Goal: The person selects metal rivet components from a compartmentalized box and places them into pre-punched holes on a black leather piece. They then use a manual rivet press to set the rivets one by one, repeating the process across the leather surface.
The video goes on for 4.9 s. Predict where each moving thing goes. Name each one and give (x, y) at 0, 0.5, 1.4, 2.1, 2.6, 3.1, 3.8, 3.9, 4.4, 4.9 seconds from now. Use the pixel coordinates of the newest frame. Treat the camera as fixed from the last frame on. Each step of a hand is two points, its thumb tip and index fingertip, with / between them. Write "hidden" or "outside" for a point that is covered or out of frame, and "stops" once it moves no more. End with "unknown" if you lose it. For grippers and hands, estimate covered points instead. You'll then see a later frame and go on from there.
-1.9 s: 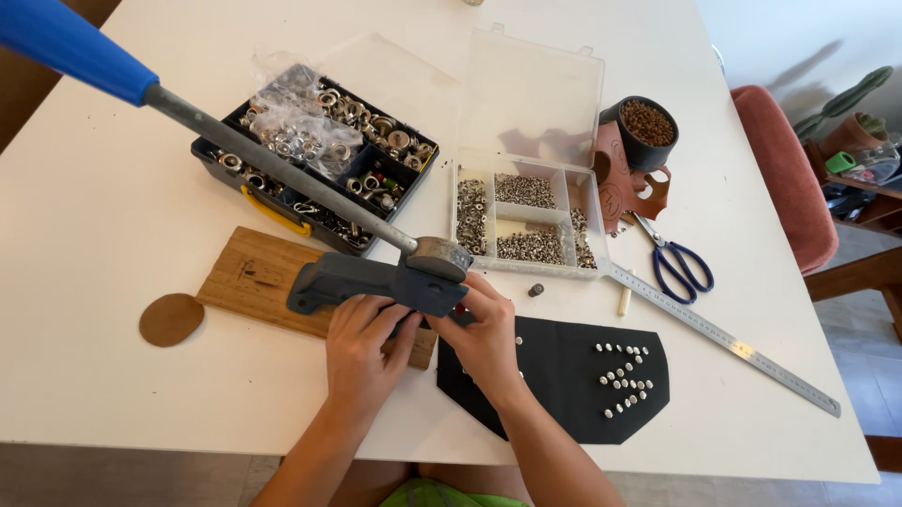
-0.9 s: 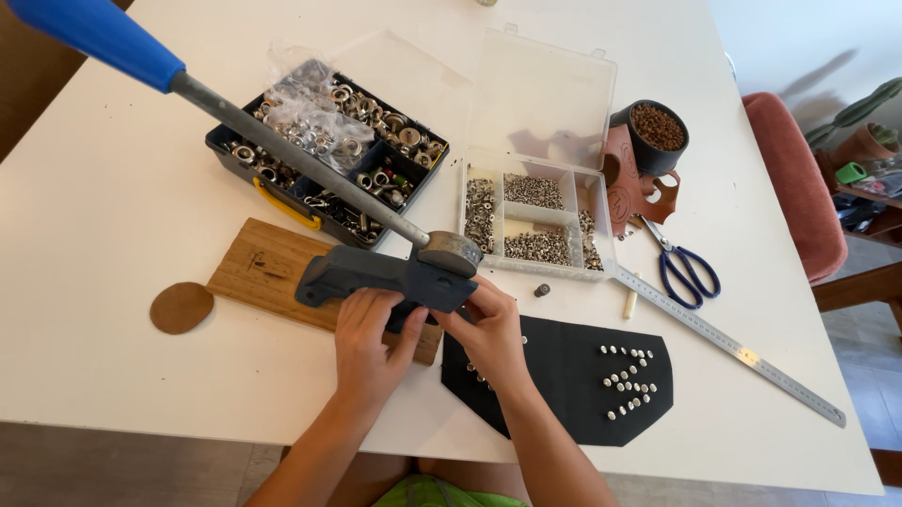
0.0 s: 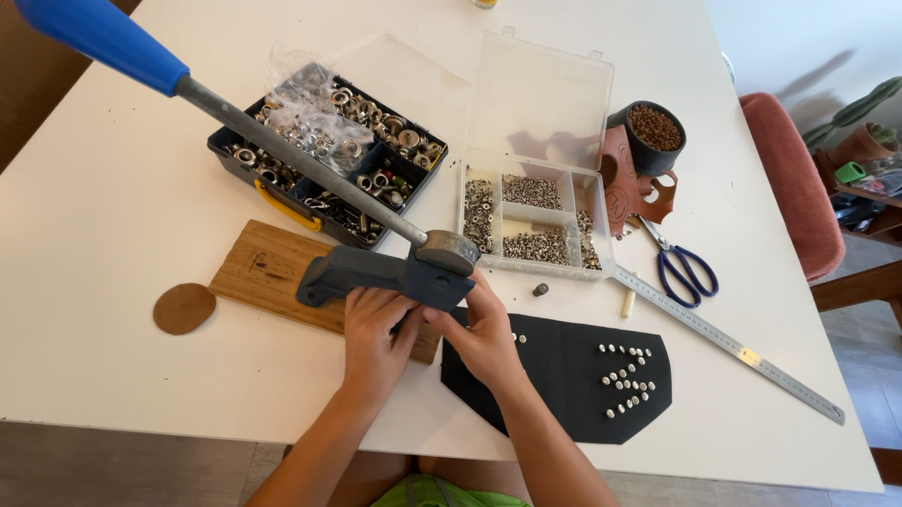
dark cylindrical metal die: (540, 290) (540, 290) (540, 290) (540, 290) (540, 290) (540, 290) (540, 290) (540, 290) (540, 290) (509, 292)
left hand: (426, 303)/(424, 306) (429, 306)/(426, 305) (407, 311)/(417, 303) (378, 381)/(391, 309) (376, 390)/(381, 311) (370, 383)/(367, 302) (363, 390)/(368, 307) (369, 390)/(368, 297) (399, 399)/(383, 307) (435, 348)/(417, 308)
right hand: (425, 305)/(430, 269) (428, 306)/(427, 288) (448, 321)/(454, 288) (439, 394)/(488, 319) (444, 390)/(493, 321) (444, 383)/(491, 313) (441, 388)/(486, 312) (440, 387)/(484, 315) (468, 348)/(480, 297) (501, 303)/(503, 280)

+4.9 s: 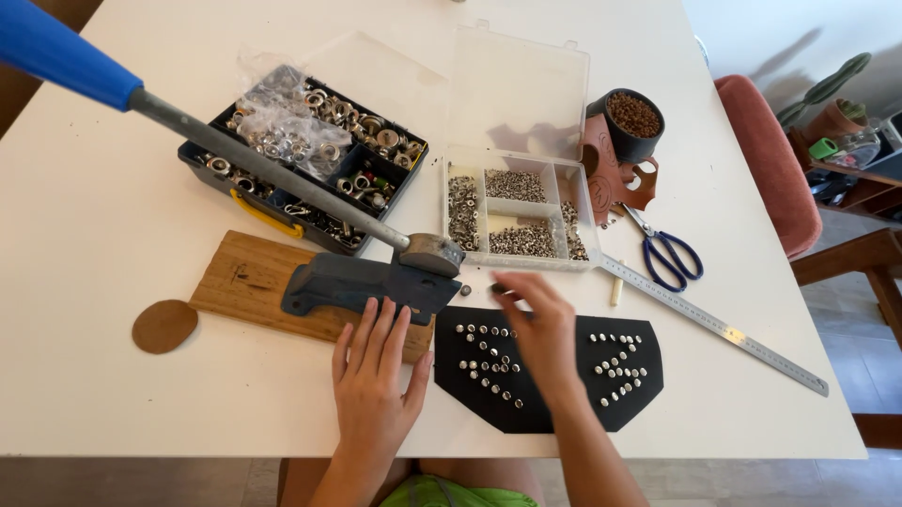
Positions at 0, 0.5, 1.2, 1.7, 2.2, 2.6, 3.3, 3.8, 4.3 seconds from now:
manual rivet press with blue handle: (385, 277) (385, 277) (385, 277) (395, 278) (436, 297) (447, 304) (442, 310) stops
black leather piece with rivets: (547, 370) (547, 370) (547, 370) (562, 381) (575, 383) (548, 373) (545, 364) (560, 357) (558, 360)
wooden board: (310, 294) (310, 294) (310, 294) (322, 301) (354, 320) (360, 323) (356, 331) stops
left hand: (428, 349)/(407, 311) (429, 350)/(403, 307) (397, 347)/(372, 319) (360, 281)/(348, 255) (396, 301)/(382, 282) (351, 269)/(404, 286) (459, 295)/(455, 307) (470, 289)/(486, 296) (461, 292)/(447, 304)
right hand: (491, 300)/(492, 277) (416, 312)/(426, 299) (487, 307)/(488, 290) (471, 352)/(489, 318) (505, 343)/(498, 330) (482, 316)/(478, 304) (432, 397)/(490, 324) (522, 357)/(485, 314) (510, 361)/(474, 321)

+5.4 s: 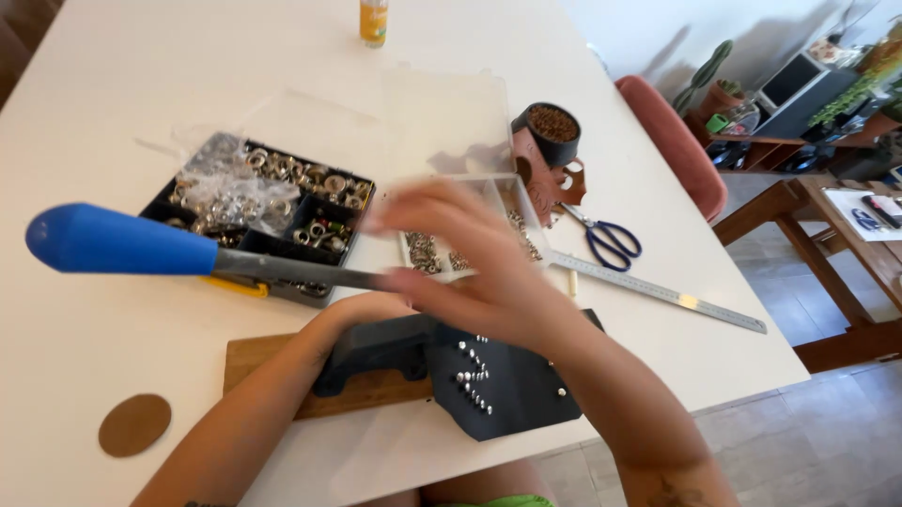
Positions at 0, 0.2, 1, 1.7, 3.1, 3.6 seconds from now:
manual rivet press with blue handle: (416, 337) (410, 337) (423, 327) (428, 355) (432, 341) (433, 340)
left hand: (438, 329)/(452, 330) (433, 332)/(443, 336) (435, 328)/(438, 341) (448, 343)/(451, 353) (427, 338)/(438, 334) (437, 350)/(448, 347)
right hand: (390, 283)/(370, 233) (111, 334)/(51, 227) (827, 185)/(802, 200) (827, 240)/(821, 266) (821, 123)/(779, 182) (803, 124)/(768, 168)

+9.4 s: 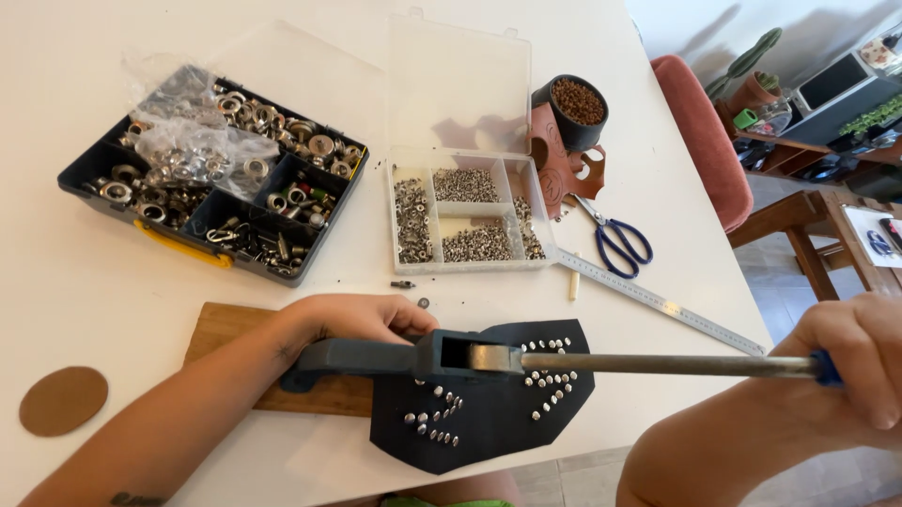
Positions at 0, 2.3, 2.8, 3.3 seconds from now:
left hand: (423, 360)/(434, 369) (420, 362)/(425, 363) (408, 352)/(408, 356) (420, 363)/(404, 345)

